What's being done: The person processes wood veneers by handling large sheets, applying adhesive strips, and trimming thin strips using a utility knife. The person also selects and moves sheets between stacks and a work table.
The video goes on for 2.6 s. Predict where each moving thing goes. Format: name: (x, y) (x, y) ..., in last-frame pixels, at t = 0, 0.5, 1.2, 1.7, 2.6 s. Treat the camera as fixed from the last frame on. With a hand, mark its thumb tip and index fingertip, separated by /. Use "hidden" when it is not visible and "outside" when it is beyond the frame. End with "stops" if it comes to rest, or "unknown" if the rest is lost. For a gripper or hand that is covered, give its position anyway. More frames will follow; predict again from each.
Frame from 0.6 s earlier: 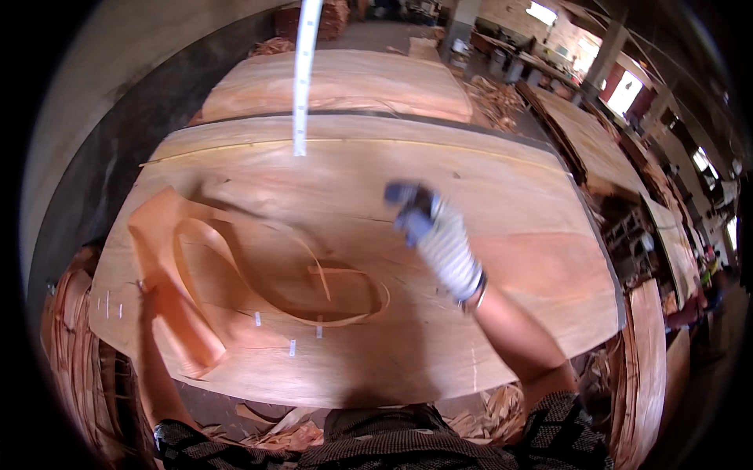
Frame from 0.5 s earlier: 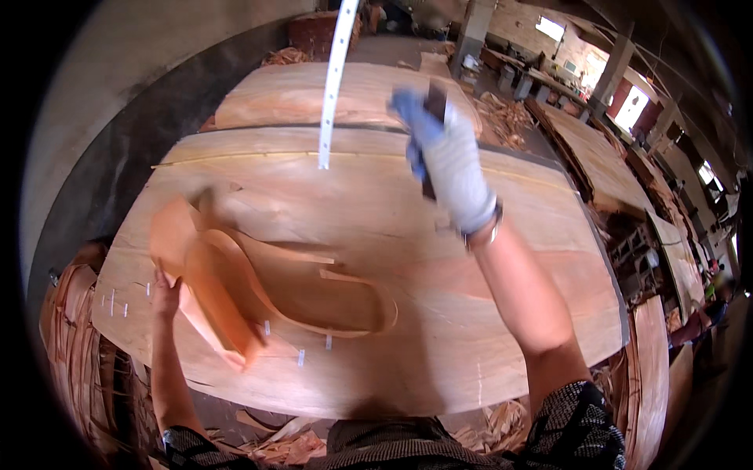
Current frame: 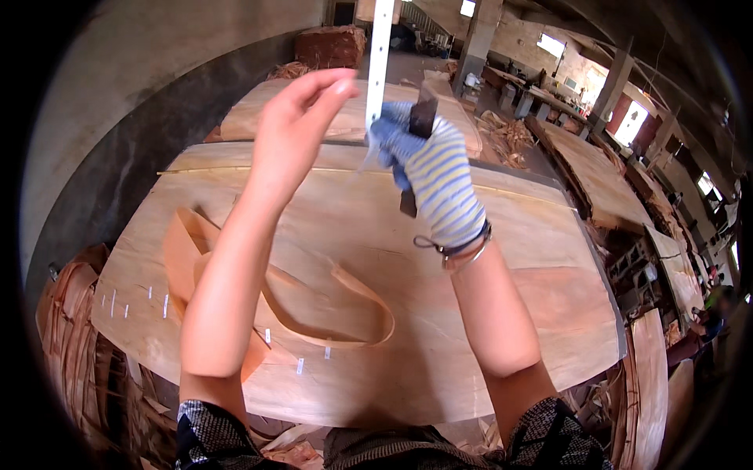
utility knife: (418, 135) (506, 290) (404, 298) (409, 304) (528, 337)
long white perforated tape: (378, 73) (368, 147) hidden hidden hidden
short white tape strip: hidden (475, 288) (404, 331) (412, 332) (523, 362)
left hand: (339, 98)/(341, 86) (355, 162)/(390, 179) (361, 303)/(360, 289) (382, 306)/(389, 293) (476, 326)/(481, 315)
right hand: (379, 120)/(376, 119) (491, 296)/(491, 290) (397, 302)/(397, 304) (409, 304)/(414, 305) (522, 339)/(521, 339)

